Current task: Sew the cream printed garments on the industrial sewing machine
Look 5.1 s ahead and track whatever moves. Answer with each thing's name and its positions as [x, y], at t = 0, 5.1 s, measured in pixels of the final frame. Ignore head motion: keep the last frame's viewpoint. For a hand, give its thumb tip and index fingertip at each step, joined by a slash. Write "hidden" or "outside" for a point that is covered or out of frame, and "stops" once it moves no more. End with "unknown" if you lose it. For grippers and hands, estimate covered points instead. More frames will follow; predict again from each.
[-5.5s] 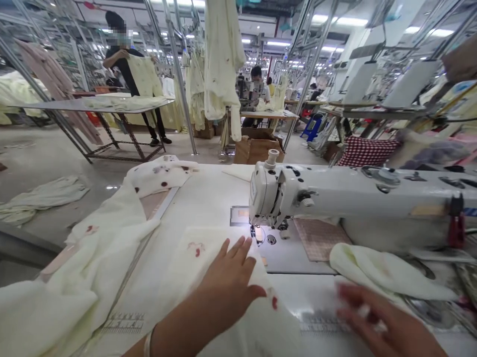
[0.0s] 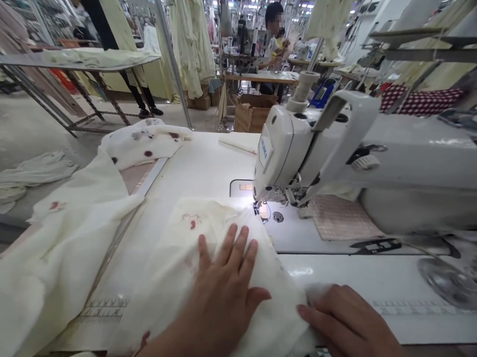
cream printed garment: [216, 278] [203, 264]
left hand: [272, 287]/[261, 243] [271, 254]/[263, 219]

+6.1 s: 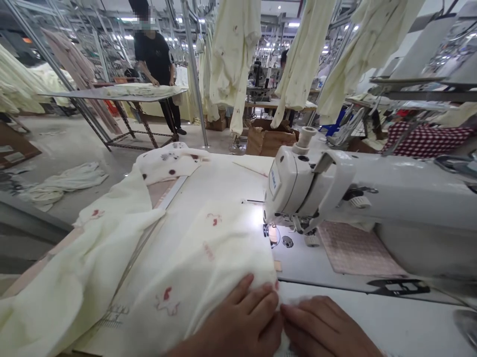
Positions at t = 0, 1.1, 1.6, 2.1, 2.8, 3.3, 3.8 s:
cream printed garment: [209, 276] [206, 297] [204, 319] outside [203, 277] [199, 273] [205, 264]
left hand: [280, 332]/[279, 314] [269, 346]/[268, 339] unknown

